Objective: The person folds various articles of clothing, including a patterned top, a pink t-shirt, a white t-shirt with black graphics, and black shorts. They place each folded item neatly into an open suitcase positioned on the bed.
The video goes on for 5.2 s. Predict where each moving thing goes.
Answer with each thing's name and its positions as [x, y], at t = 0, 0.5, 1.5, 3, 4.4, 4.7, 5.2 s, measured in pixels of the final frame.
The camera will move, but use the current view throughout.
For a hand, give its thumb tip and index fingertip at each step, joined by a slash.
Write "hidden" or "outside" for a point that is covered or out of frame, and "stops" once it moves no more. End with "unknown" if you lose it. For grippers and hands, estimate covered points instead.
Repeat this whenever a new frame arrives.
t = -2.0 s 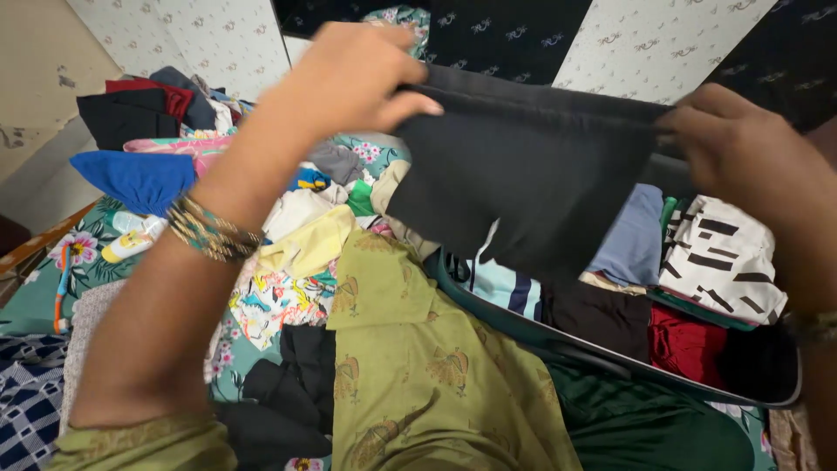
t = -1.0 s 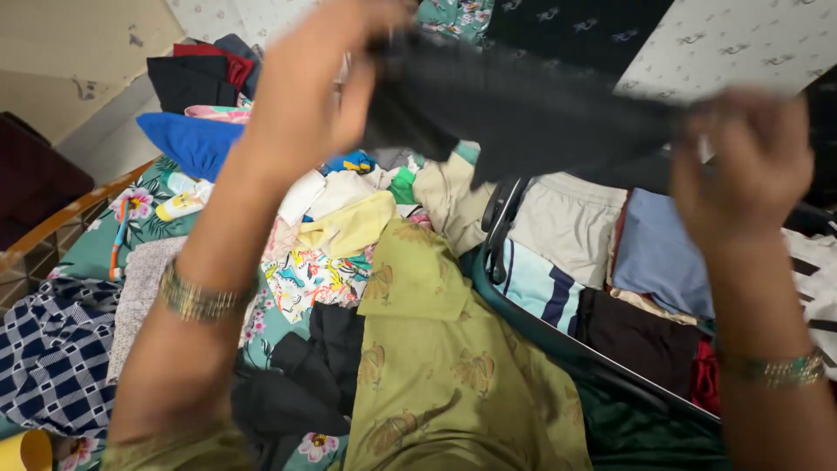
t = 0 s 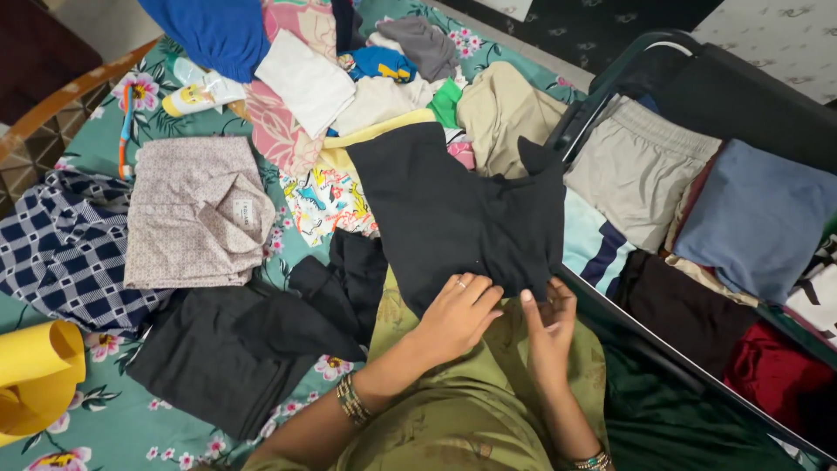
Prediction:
black shorts: [460, 225] [463, 222] [463, 226] [466, 225] [449, 224] [496, 196] [639, 153]
left hand: [494, 312]/[497, 292] [476, 268]/[476, 263] [474, 279]/[470, 276] [467, 272]/[469, 268] [421, 309]/[436, 285] [442, 179]/[465, 162] [595, 166]/[650, 116]
right hand: [524, 297]/[549, 281] [515, 296]/[524, 288] [523, 305]/[530, 290] [523, 308]/[527, 300] [507, 292]/[492, 276] [591, 238]/[543, 199] [656, 63]/[708, 14]

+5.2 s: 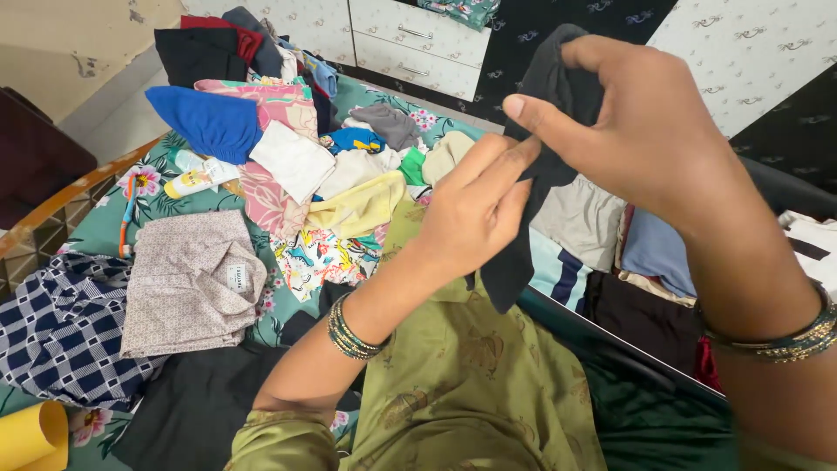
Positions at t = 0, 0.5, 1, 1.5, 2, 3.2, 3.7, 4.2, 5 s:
black shorts: [543, 164] [522, 112] [497, 119] [456, 267] [466, 281] [423, 260] [428, 241] [421, 246] [447, 349]
left hand: [517, 175]/[538, 138] [453, 181]/[468, 159] [450, 138]/[447, 131] [422, 312]/[434, 298] [450, 317]/[474, 286] [418, 300]/[392, 274] [418, 312]/[421, 281] [411, 307]/[422, 287] [428, 314]/[450, 301]
right hand: [539, 109]/[565, 80] [569, 59]/[585, 25] [553, 50]/[556, 39] [541, 314]/[543, 318] [528, 340]/[533, 327] [451, 285]/[459, 243] [435, 299]/[420, 270] [439, 302]/[427, 265] [454, 370]/[457, 301]

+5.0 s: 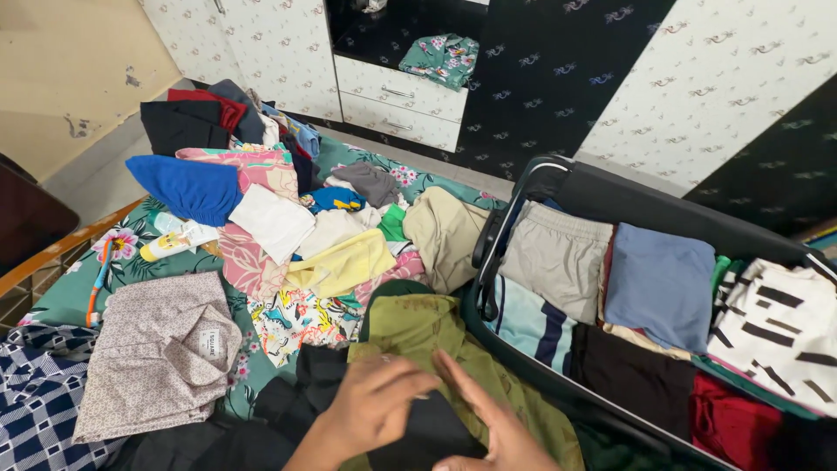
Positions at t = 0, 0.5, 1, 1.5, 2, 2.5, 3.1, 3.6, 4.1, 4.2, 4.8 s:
black shorts: [429, 432] [524, 445] outside [787, 436] [761, 458] [762, 449] [748, 450] [739, 456] [743, 451] [742, 448] [752, 457]
left hand: [407, 394]/[428, 381] [487, 364]/[499, 343] [540, 341]/[544, 318] [546, 332]/[549, 314] [542, 338]/[545, 318] [539, 335]/[544, 327] [537, 333]/[541, 332] [535, 336]/[536, 336] [532, 334]/[533, 335] [533, 334]/[535, 334] [539, 344]/[544, 336]
right hand: [438, 455]/[440, 374] [572, 468]/[537, 441] outside [836, 442]/[814, 438] outside [716, 460]/[720, 408] outside/[759, 468] [790, 451]/[786, 450] [802, 444]/[799, 444] [796, 446]/[798, 440] outside

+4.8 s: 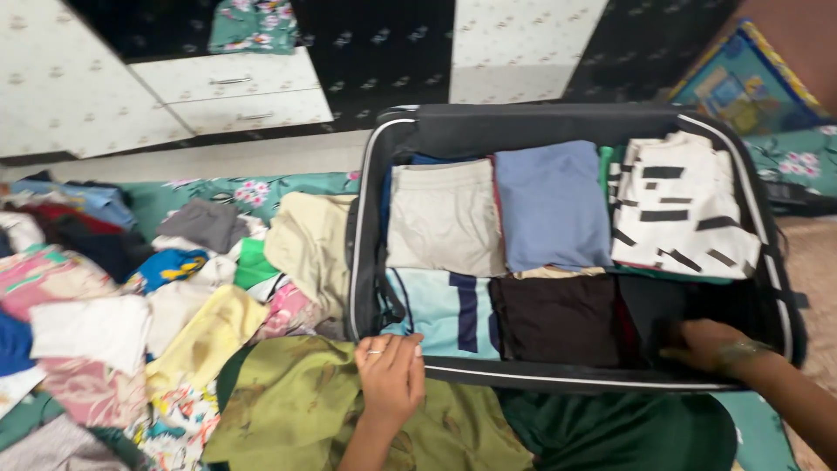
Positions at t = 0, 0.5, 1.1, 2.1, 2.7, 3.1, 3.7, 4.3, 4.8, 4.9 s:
black shorts: [667, 321] [668, 324] [667, 322] [638, 348] stops
yellow, olive and white shirt: [209, 340] [209, 340] [209, 340] [209, 340] [209, 340] [206, 330] [290, 386] [316, 399] [315, 402] [322, 404]
left hand: [417, 349]/[421, 336] [412, 357]/[415, 348] [411, 353]/[411, 346] [260, 333]/[258, 323] [162, 352]/[142, 367] [166, 356]/[125, 380] [335, 425]/[304, 391] [255, 438]/[233, 411] [250, 432]/[239, 396] [268, 438]/[269, 411]
right hand: [664, 352]/[677, 345] [632, 340]/[640, 293] [605, 329]/[617, 285] [377, 356]/[379, 336] [400, 355]/[404, 342] [404, 356]/[408, 341] [407, 360]/[414, 348] stops

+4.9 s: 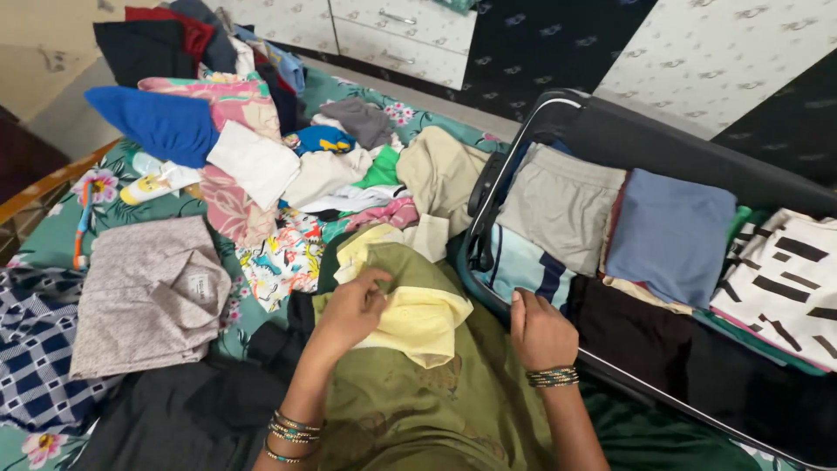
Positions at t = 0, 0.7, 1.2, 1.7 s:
yellow, olive and white shirt: [405, 301] [402, 323] [416, 331] [425, 337]
left hand: [378, 298]/[385, 278] [347, 245]/[331, 237] [429, 287]/[434, 257] [425, 356]/[452, 293]
right hand: [515, 294]/[515, 290] [514, 292]/[515, 290] [434, 336]/[456, 282] [468, 359]/[461, 340]

